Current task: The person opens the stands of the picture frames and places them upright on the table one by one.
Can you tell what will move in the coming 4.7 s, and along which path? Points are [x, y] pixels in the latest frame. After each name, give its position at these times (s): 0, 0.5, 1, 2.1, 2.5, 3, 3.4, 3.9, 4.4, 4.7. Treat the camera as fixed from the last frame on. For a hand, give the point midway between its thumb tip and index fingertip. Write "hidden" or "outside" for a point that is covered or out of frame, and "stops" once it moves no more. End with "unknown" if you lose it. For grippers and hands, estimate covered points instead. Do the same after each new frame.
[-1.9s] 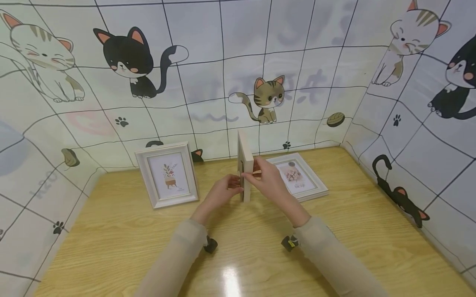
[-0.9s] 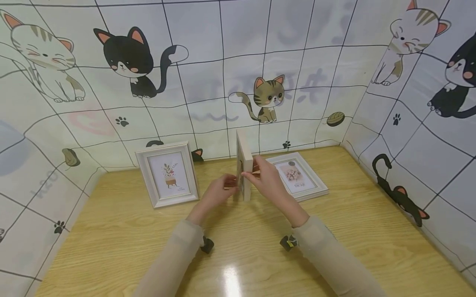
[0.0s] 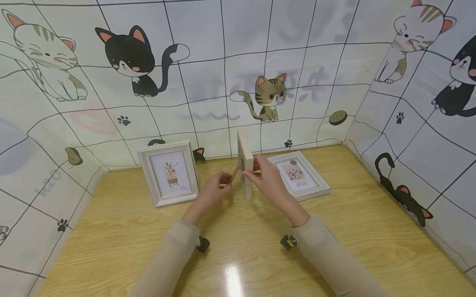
light wooden picture frame with plant print: [245, 163] [245, 163] [245, 163] [243, 162] [241, 163] [238, 164] [235, 163] [232, 164] [230, 164] [228, 165]
left hand: [235, 181] [232, 180] [230, 179] [228, 180] [227, 181] [225, 182] [224, 183] stops
right hand: [249, 168] [248, 168] [248, 168] [246, 168] [244, 169] [239, 169] [236, 171] [234, 172] [231, 173] [229, 174]

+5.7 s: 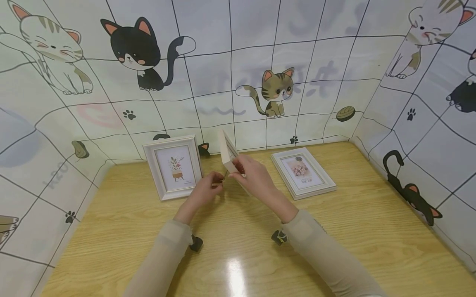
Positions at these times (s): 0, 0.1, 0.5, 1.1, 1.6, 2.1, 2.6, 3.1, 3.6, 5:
left hand: [226, 181] [226, 182] [226, 182] [226, 181] [221, 166] [231, 159] [226, 156] [222, 152] [221, 146] [223, 159]
right hand: [234, 170] [234, 170] [234, 170] [240, 169] [246, 169] [252, 170] [259, 169] [266, 170] [271, 170] [278, 167]

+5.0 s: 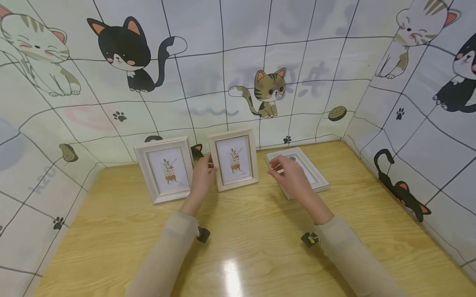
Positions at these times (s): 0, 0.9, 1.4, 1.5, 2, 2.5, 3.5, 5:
left hand: [216, 160] [217, 160] [218, 163] [218, 164] [217, 166] [217, 168] [220, 173] [232, 179]
right hand: [272, 168] [280, 162] [280, 164] [280, 165] [279, 170] [279, 173] [284, 176] [286, 178]

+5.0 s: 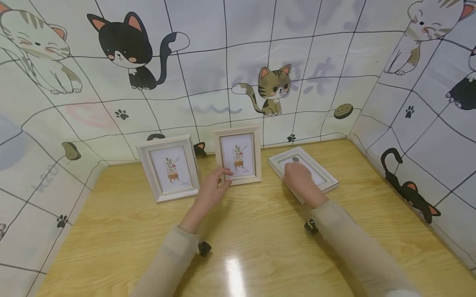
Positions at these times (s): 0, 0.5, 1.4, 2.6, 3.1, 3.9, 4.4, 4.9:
white picture frame with pink flower print: [302, 172] [302, 170] [307, 158] [302, 155] [301, 155] [293, 156] [295, 156] [299, 155]
left hand: [235, 178] [237, 180] [247, 180] [283, 178] [290, 178] [285, 179] [278, 177] [275, 175]
right hand: [290, 178] [285, 172] [302, 153] [309, 162] [308, 162] [302, 166] [303, 164] [307, 162]

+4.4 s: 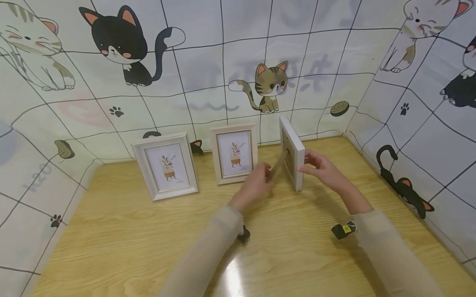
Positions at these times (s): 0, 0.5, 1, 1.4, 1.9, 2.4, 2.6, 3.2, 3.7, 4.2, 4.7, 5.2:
white picture frame with pink flower print: [292, 153] [296, 153] [297, 153] [296, 152] [296, 154] [295, 153] [297, 153] [301, 152] [297, 150] [300, 147] stops
left hand: [275, 175] [272, 173] [274, 176] [274, 175] [283, 179] [282, 174] [280, 172] [273, 170] [264, 170] [257, 170] stops
right hand: [300, 161] [304, 159] [305, 159] [304, 159] [304, 160] [303, 160] [304, 160] [305, 160] [299, 156] [300, 152] [299, 150] [296, 149]

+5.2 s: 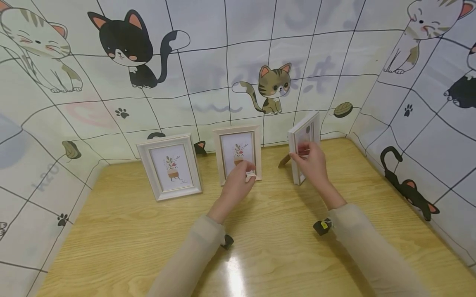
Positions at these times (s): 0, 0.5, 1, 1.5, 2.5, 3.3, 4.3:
white picture frame with pink flower print: [304, 148] [306, 150] [307, 151] [307, 151] [305, 149] [303, 155] [296, 156]
left hand: [258, 172] [256, 173] [251, 175] [250, 175] [246, 176] stops
right hand: [299, 150] [299, 152] [323, 137] [321, 141] [324, 144] [324, 153] [318, 158]

